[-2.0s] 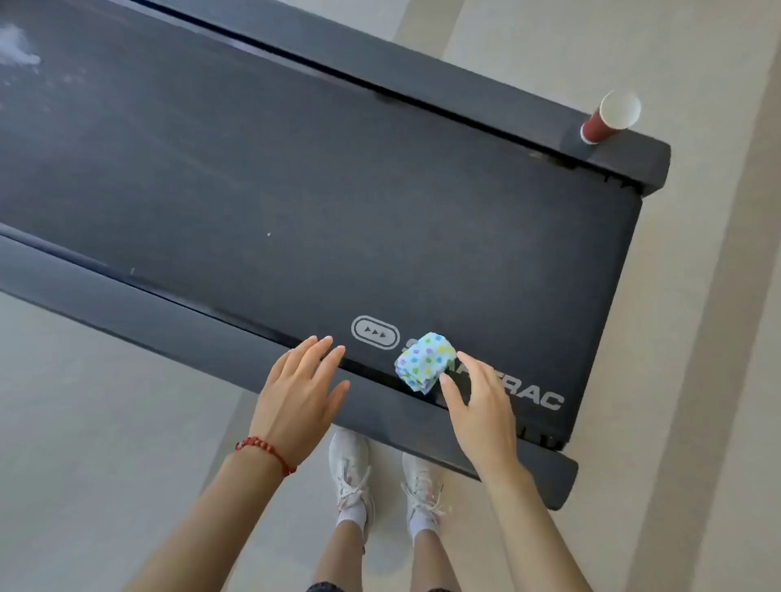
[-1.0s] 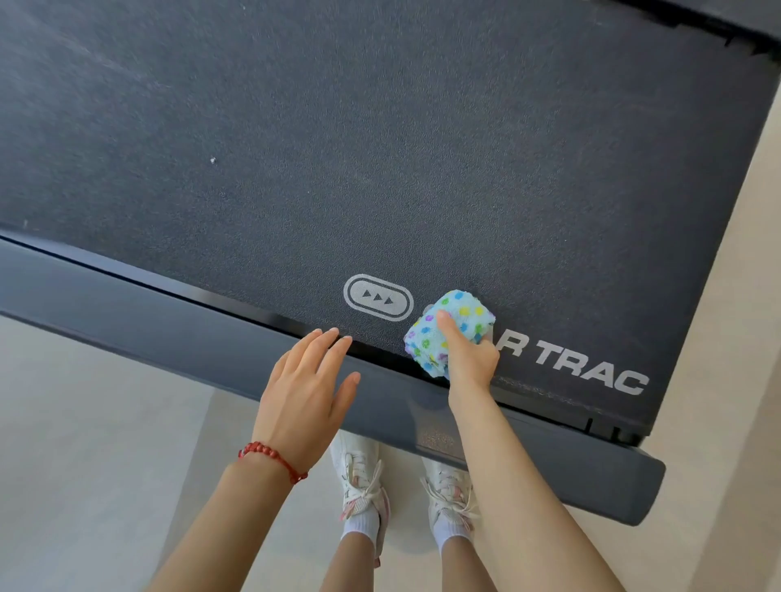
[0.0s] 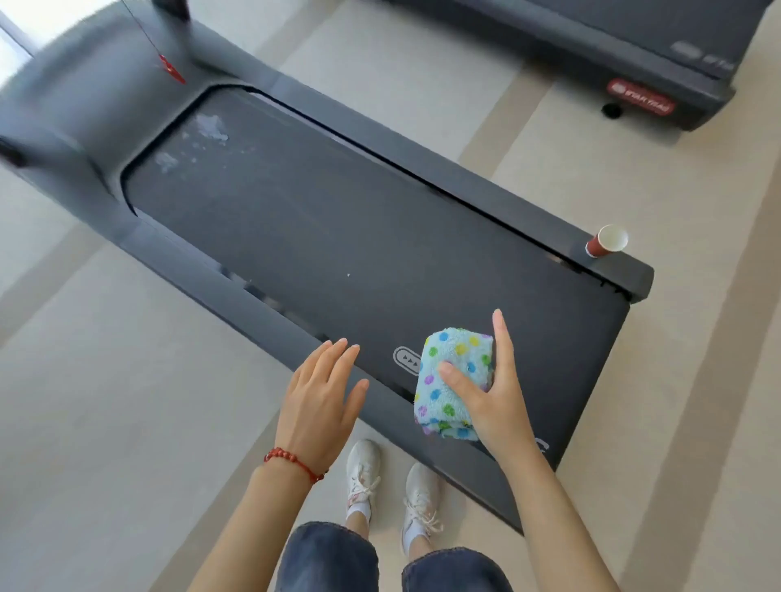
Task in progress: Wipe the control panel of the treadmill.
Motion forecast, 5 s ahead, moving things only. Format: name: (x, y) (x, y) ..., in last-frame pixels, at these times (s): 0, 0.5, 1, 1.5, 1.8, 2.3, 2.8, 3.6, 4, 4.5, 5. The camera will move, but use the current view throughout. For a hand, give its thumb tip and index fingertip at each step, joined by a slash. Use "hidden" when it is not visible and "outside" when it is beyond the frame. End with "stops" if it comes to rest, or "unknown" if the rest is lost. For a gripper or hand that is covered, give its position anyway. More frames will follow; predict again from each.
light blue polka-dot cloth: (453, 383) (304, 491) outside outside outside outside hidden hidden hidden hidden hidden
left hand: (365, 365)/(351, 356) (167, 501)/(189, 470) outside outside outside outside unknown
right hand: (445, 360)/(497, 306) (275, 468)/(282, 412) outside outside outside unknown

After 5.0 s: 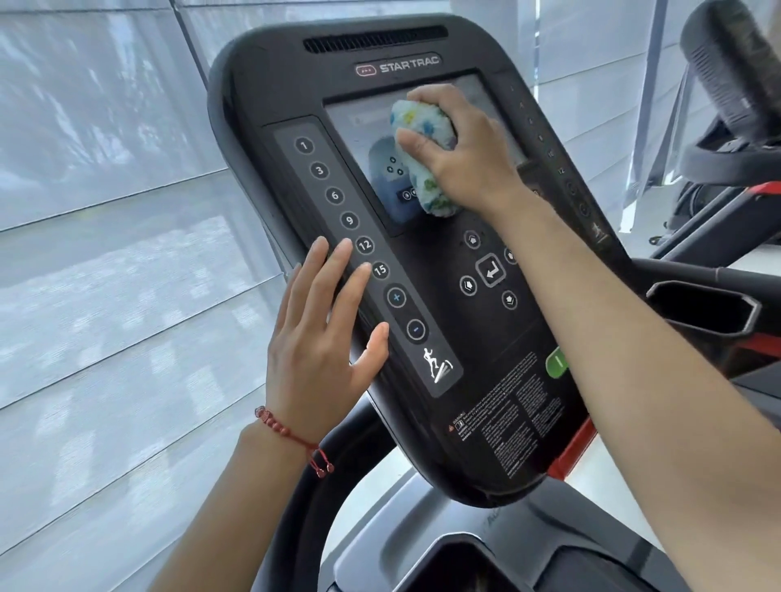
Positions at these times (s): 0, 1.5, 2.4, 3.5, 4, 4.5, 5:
light blue polka-dot cloth: (426, 154) (462, 112) (467, 134) (417, 151) (347, 200) (305, 131) (406, 290)
left hand: (378, 306)/(360, 263) (377, 310)/(361, 265) (377, 302)/(359, 265) (384, 302)/(362, 260) (374, 338)/(343, 285) (373, 355)/(346, 302) (375, 355)/(348, 301)
right hand: (396, 131)/(406, 104) (461, 77)/(465, 71) (466, 106)/(467, 98) (402, 114)/(403, 106) (334, 162)/(334, 151) (295, 86)/(297, 84) (400, 262)/(395, 233)

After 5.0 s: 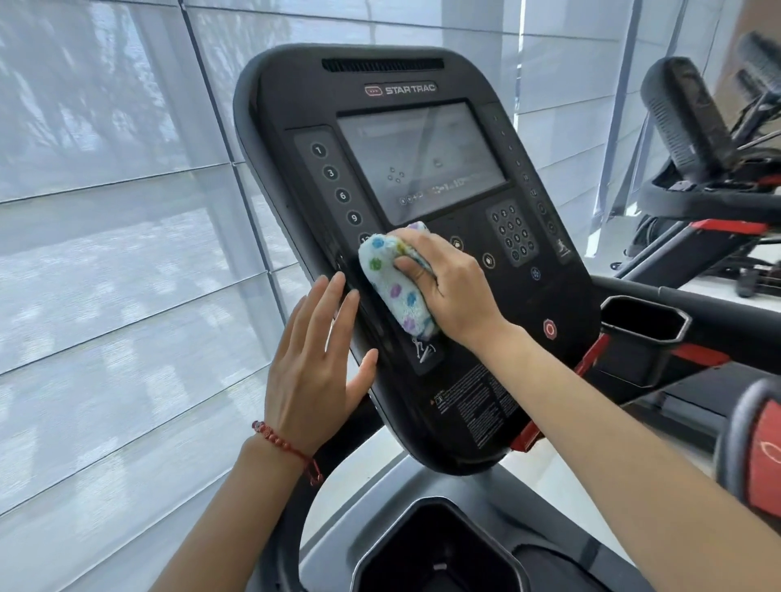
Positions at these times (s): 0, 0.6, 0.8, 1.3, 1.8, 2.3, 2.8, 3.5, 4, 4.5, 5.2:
light blue polka-dot cloth: (399, 281) (425, 311) (426, 327) (456, 353) (527, 310) (476, 275) (539, 219) (547, 261) (523, 331) (588, 287) (525, 173)
left hand: (370, 335)/(349, 287) (378, 333)/(362, 286) (378, 337)/(364, 290) (391, 346)/(383, 305) (405, 334)/(396, 298) (410, 311)/(397, 278) (403, 306)/(399, 276) stops
right hand: (396, 255)/(391, 231) (422, 289)/(417, 262) (423, 303)/(416, 277) (453, 327)/(446, 300) (530, 284)/(529, 273) (481, 241)/(479, 237) (549, 192)/(549, 193) (552, 240)/(552, 231) (522, 314)/(514, 298) (597, 259)/(596, 267) (541, 139)/(540, 150)

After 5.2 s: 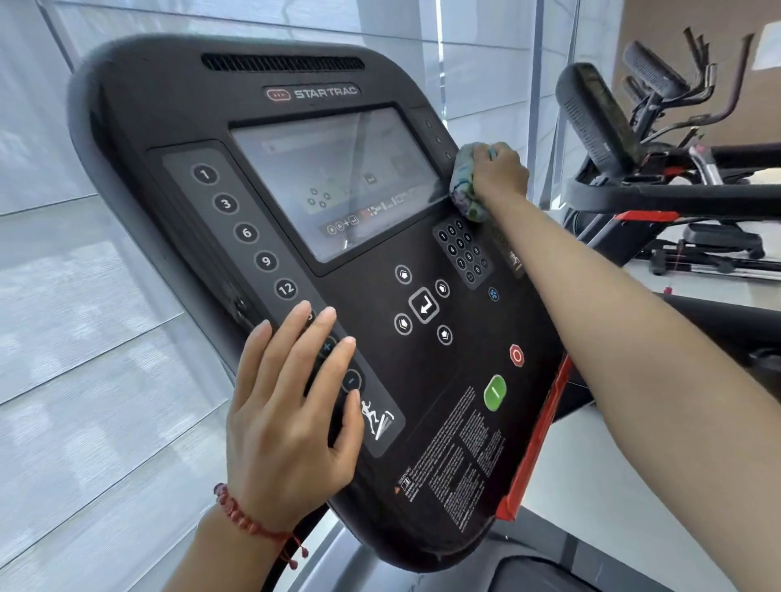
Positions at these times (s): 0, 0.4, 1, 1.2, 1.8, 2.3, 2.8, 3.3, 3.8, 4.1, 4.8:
light blue polka-dot cloth: (470, 182) (454, 157) (489, 256) (468, 284) (436, 416) outside hidden hidden hidden hidden hidden
left hand: (343, 368)/(342, 332) (342, 368)/(343, 332) (350, 374)/(343, 336) (347, 375)/(339, 339) (292, 535)/(265, 462) outside unknown
right hand: (483, 144)/(482, 156) (463, 122)/(457, 148) (494, 222)/(488, 229) (470, 249)/(464, 251) (424, 369)/(419, 357) outside unknown

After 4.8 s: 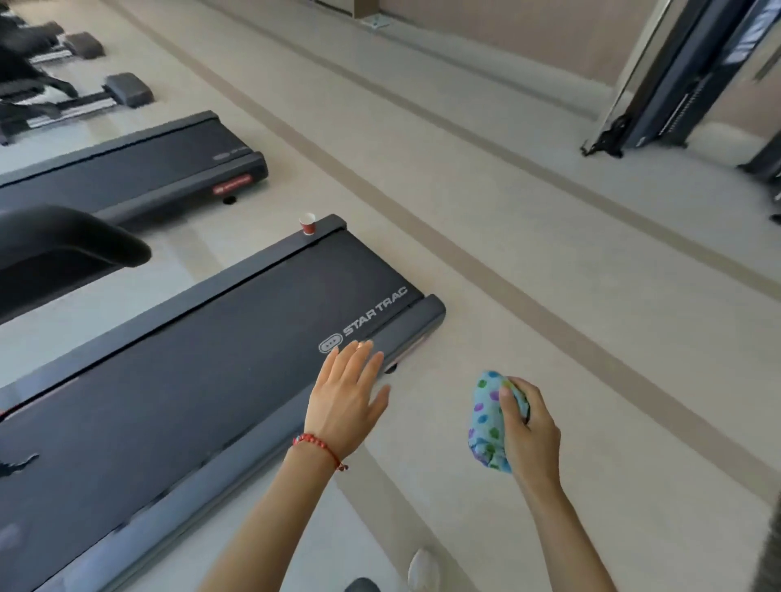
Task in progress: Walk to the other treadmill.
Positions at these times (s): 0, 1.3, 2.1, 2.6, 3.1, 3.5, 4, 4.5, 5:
light blue polka-dot cloth: (494, 420) (627, 172) (571, 83) (497, 54) (440, 26) (394, 19) (345, 4) (295, 1) (254, 13)
left hand: (383, 383)/(372, 362) (574, 142)/(555, 155) (526, 73)/(510, 93) (462, 56)/(450, 74) (412, 30)/(402, 48) (368, 21)/(360, 38) (320, 8)/(314, 26) (283, 7)/(281, 27) (252, 23)/(253, 45)
right hand: (505, 388)/(500, 380) (637, 157)/(635, 156) (572, 72)/(570, 70) (492, 47)/(492, 42) (435, 20)/(434, 17) (389, 11)/(387, 10) outside outside (243, 10)/(242, 7)

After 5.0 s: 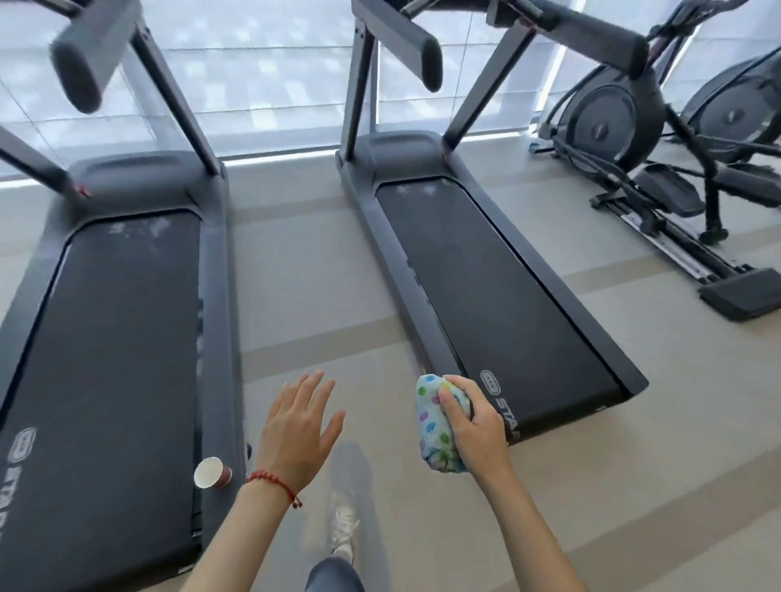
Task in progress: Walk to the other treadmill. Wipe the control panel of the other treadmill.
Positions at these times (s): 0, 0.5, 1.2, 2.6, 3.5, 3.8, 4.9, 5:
light blue polka-dot cloth: (442, 422) (376, 265) (366, 153) (329, 15) outside outside outside outside
left hand: (342, 396)/(329, 398) (300, 249)/(292, 264) (311, 148)/(303, 167) (300, 21)/(296, 22) outside outside outside outside
right hand: (441, 387)/(439, 384) (373, 246)/(374, 241) (361, 141)/(360, 138) (328, 5)/(328, 1) outside outside outside outside

